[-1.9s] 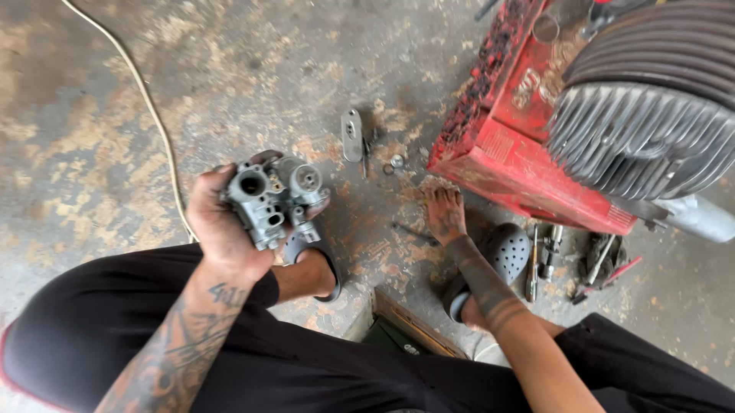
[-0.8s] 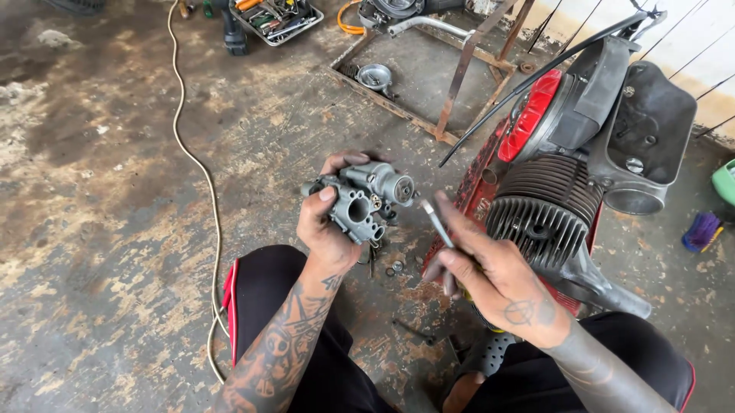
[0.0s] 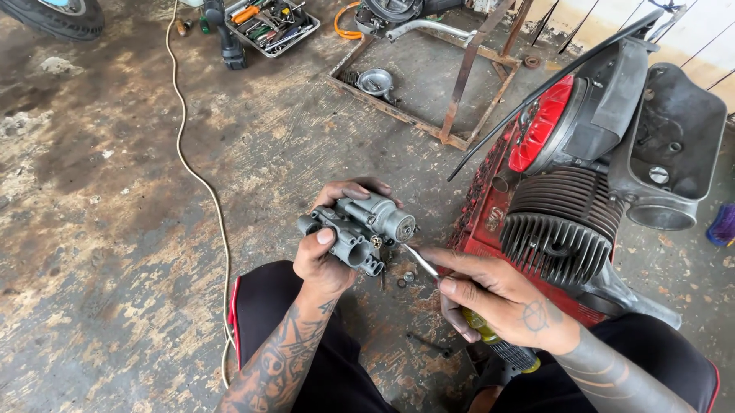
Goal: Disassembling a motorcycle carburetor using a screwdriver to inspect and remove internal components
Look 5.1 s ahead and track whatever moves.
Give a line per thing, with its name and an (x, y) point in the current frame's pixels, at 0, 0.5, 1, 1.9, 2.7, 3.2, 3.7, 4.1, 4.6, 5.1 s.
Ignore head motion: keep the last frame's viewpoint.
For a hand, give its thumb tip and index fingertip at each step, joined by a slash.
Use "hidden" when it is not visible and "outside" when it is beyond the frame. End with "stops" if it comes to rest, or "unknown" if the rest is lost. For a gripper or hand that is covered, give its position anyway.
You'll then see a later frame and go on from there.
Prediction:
grey metal carburetor body: (358, 232) (363, 229) (366, 227) (374, 228) (374, 231) (380, 232) (323, 220) (280, 241) (299, 236) (292, 241)
yellow and black flathead screwdriver: (473, 314) (474, 308) (426, 242) (450, 294) (463, 275) (439, 272) (436, 315) (429, 324) (431, 320) (434, 315)
small round filter screen: (405, 228) (408, 229) (406, 217) (412, 212) (407, 225) (425, 217) (412, 249) (407, 263) (403, 274) (403, 274)
small brass carburetor jet: hidden hidden hidden hidden (384, 234) (357, 221) (329, 209) (277, 232) (300, 225) (296, 225)
left hand: (331, 235)/(364, 198) (338, 236)/(371, 198) (360, 247)/(370, 198) (379, 248)/(378, 202) (339, 222)/(376, 194) (375, 243)/(383, 204) (287, 207)/(315, 185) (243, 227)/(268, 213) (263, 214)/(297, 203) (253, 221)/(280, 214)
right hand: (446, 288)/(413, 255) (443, 283)/(413, 253) (442, 270)/(424, 230) (428, 267)/(419, 215) (435, 275)/(426, 230) (437, 254)/(443, 206) (416, 281)/(414, 259) (411, 288)/(405, 260) (437, 304)/(426, 287) (501, 381)/(505, 365)

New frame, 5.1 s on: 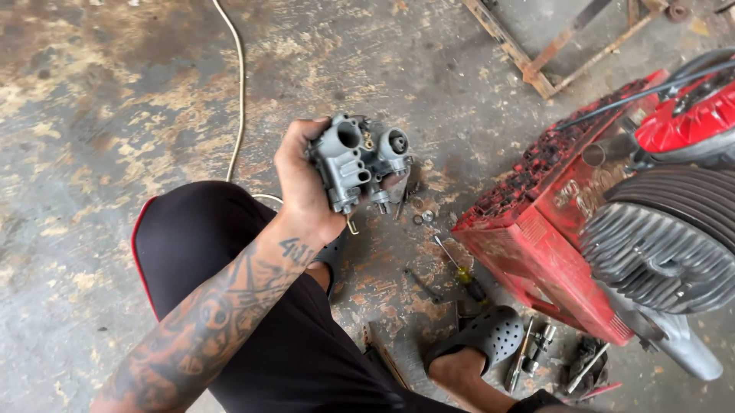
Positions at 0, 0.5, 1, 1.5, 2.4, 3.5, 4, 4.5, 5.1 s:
grey metal carburetor body: (358, 163) (350, 173) (353, 171) (345, 166) (384, 154) (420, 223) (439, 238) stops
yellow and black flathead screwdriver: (464, 276) (464, 276) (464, 276) (464, 276) (460, 267) (554, 337) (548, 352) (557, 349) (553, 344)
small brass carburetor jet: (369, 143) (360, 155) (362, 153) (358, 148) (406, 140) hidden hidden hidden hidden
left hand: (316, 120)/(352, 121) (308, 130)/(349, 130) (309, 127)/(353, 126) (304, 120)/(349, 121) (364, 128)/(394, 102) (428, 250)/(440, 198) (448, 264)/(462, 224) (450, 266)/(468, 227) (448, 266)/(469, 226)
right hand: (495, 348)/(505, 336) (475, 344)/(462, 343) (475, 344)/(463, 343) (599, 289)/(589, 286) (460, 280)/(467, 258) (556, 344)/(513, 272) (545, 355)/(491, 285) (559, 347)/(492, 282) (565, 333)/(486, 279)

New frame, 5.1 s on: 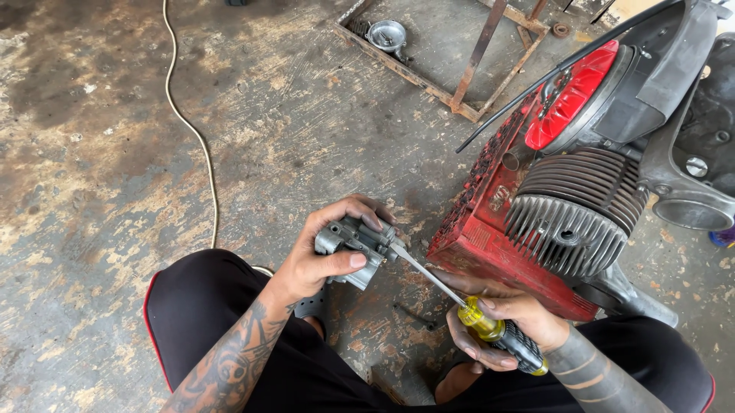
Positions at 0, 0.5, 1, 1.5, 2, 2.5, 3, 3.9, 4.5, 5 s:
yellow and black flathead screwdriver: hidden hidden (488, 308) (478, 304) (487, 300) (496, 292) (484, 293) (492, 283) (513, 277) (519, 268)
left hand: (364, 265)/(378, 231) (364, 265)/(379, 235) (366, 269)/(376, 238) (370, 262)/(377, 235) (377, 260)/(380, 237) (376, 256)/(378, 234) stops
right hand: (483, 303)/(423, 277) (479, 295)/(429, 276) (471, 311)/(423, 285) (457, 313)/(425, 277) (450, 312)/(449, 276) (440, 295)/(446, 252) (440, 307)/(457, 271) (442, 295)/(458, 272) (443, 302)/(460, 275) (450, 293)/(460, 273)

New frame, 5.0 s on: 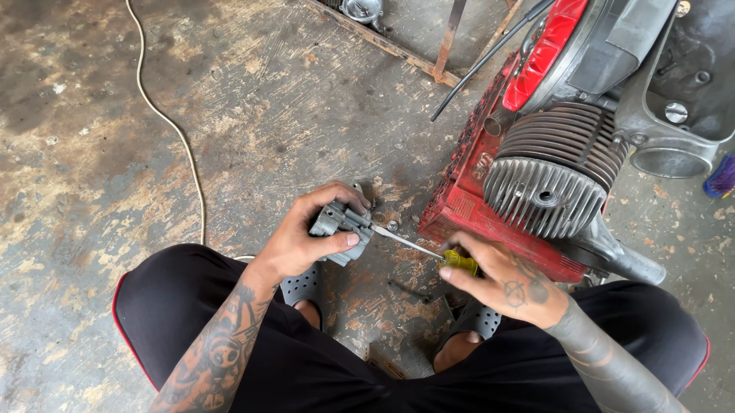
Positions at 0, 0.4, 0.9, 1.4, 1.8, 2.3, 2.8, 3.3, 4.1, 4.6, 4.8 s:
grey metal carburetor body: (342, 231) (345, 231) (345, 232) (347, 234) (347, 234) (348, 235) (347, 234) (347, 234) (350, 235) (341, 210) (333, 207)
yellow and black flathead screwdriver: (455, 262) (455, 264) (455, 262) (456, 269) (456, 266) (458, 267) (458, 267) (457, 266) (457, 265) (433, 281) (426, 288)
left hand: (359, 243)/(361, 219) (361, 244)/(363, 219) (362, 245)/(363, 221) (363, 247)/(366, 223) (363, 247)/(366, 222) (364, 246)/(366, 222) (363, 245)/(366, 221) (362, 246)/(365, 221) (366, 247)/(369, 222) (332, 184)/(344, 177) (311, 166)/(322, 183)
right hand: (442, 274)/(454, 252) (438, 280)/(453, 251) (446, 276)/(458, 249) (444, 283)/(459, 256) (448, 281)/(462, 255) (445, 281)/(459, 255) (441, 285)/(458, 254) (440, 282)/(456, 254) (441, 284)/(456, 253) (435, 293)/(437, 266) (429, 291)/(428, 271)

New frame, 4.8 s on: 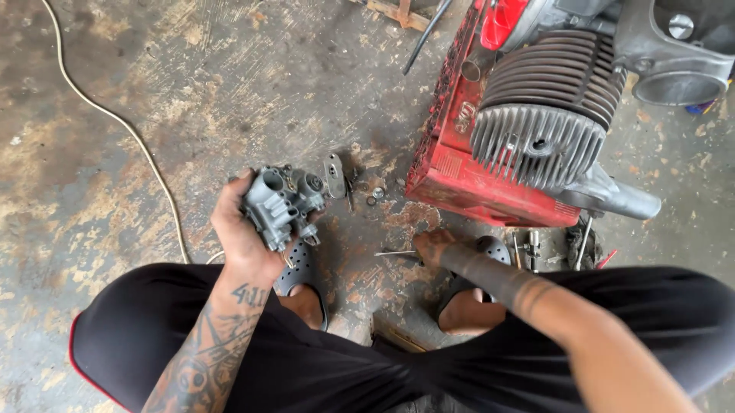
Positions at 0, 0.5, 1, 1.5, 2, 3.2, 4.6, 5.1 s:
grey metal carburetor body: (283, 204) (281, 218) (317, 212) (343, 205) (353, 207) stops
yellow and black flathead screwdriver: (418, 251) (399, 239) (396, 262) stops
small brass carburetor jet: hidden (277, 206) (329, 193) hidden hidden hidden (362, 188) (366, 186)
left hand: (245, 163)/(264, 180) (232, 193)/(273, 173) (277, 181)/(298, 177) (322, 178)/(340, 172) (338, 182)/(351, 174) (345, 183)/(354, 187) (340, 191)/(346, 179) (343, 193)/(349, 177)
right hand: (421, 254)/(417, 234) (392, 227)/(401, 233) (324, 169)/(341, 168) (364, 175)/(358, 162) (375, 183)/(374, 168) (380, 184)/(383, 178) (367, 183)/(374, 182) (369, 192)/(370, 182)

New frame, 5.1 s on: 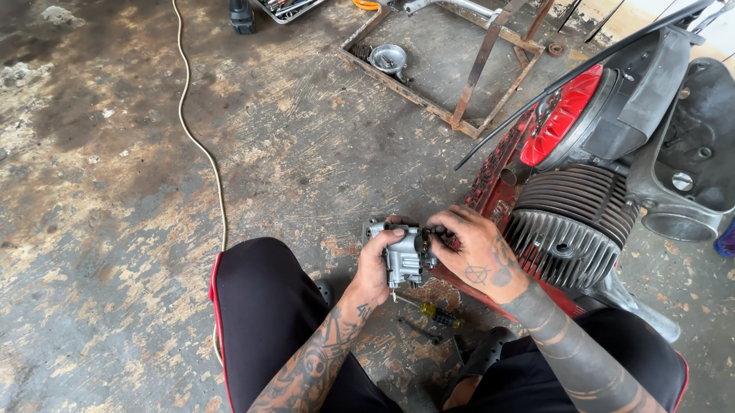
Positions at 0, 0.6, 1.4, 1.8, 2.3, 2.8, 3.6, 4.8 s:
small brass carburetor jet: (427, 232) (426, 232) (426, 232) (426, 231) (426, 233) (432, 229) (445, 228) (455, 221)
right hand: (429, 237)/(430, 229) (427, 236)/(432, 232) (429, 235)/(433, 231) (431, 237)/(428, 227) (438, 240)/(431, 234) (439, 238)/(435, 229) (446, 238)/(453, 225) (452, 226)/(455, 216)

